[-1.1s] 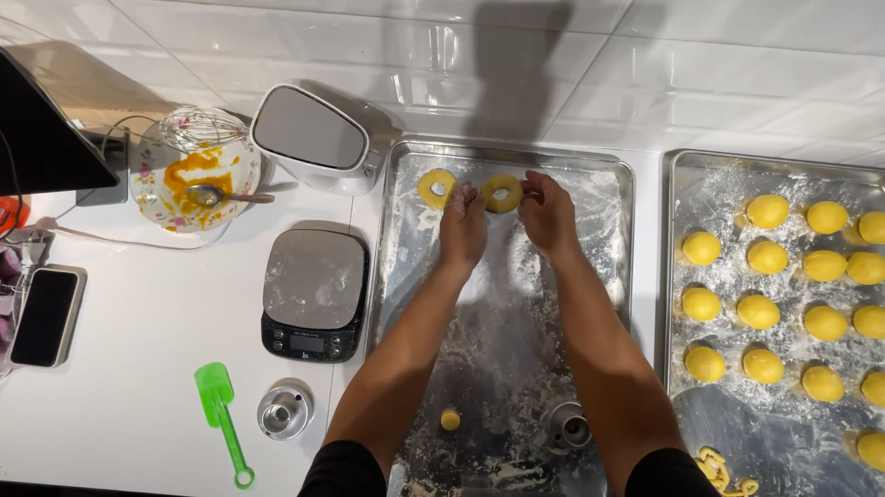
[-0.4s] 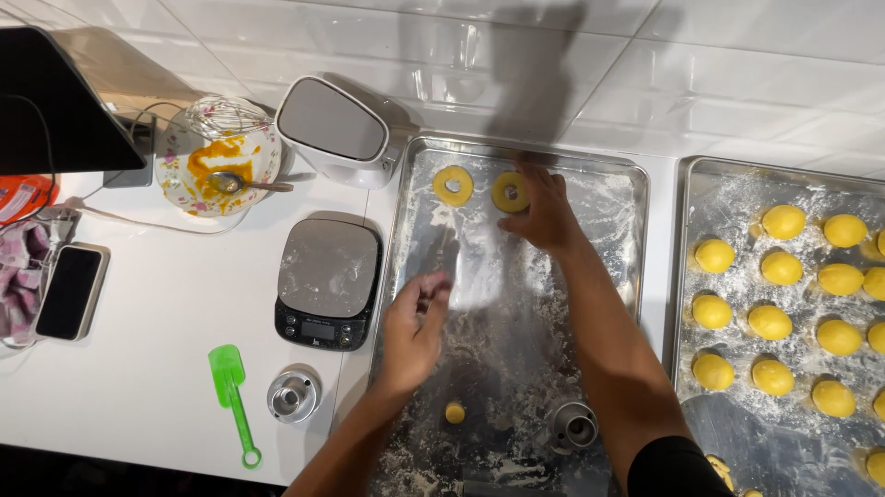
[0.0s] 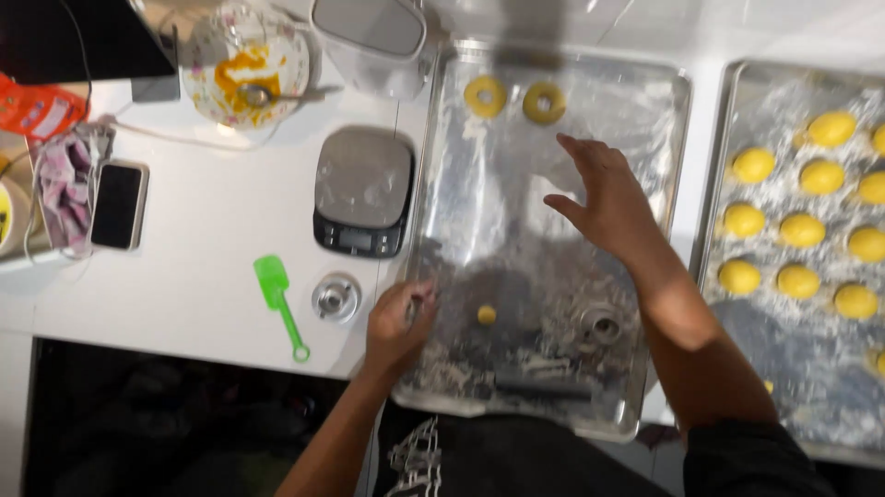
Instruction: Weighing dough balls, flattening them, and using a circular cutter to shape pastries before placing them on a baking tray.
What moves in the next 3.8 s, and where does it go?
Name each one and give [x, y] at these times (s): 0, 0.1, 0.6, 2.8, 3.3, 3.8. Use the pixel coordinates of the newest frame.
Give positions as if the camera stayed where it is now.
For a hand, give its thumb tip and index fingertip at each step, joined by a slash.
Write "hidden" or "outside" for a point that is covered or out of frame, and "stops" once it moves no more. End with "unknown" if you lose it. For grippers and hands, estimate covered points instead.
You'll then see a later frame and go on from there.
yellow dough ball: [831, 130] [831, 130] hidden [801, 124] [786, 120] [828, 117]
left hand: [430, 297]/[432, 286] [424, 309]/[428, 296] [404, 357]/[408, 346] unknown
right hand: [546, 199]/[557, 140] [520, 291]/[514, 255] [473, 326]/[484, 315] [810, 107]/[830, 122] [769, 128]/[809, 106] [864, 98]/[858, 82]

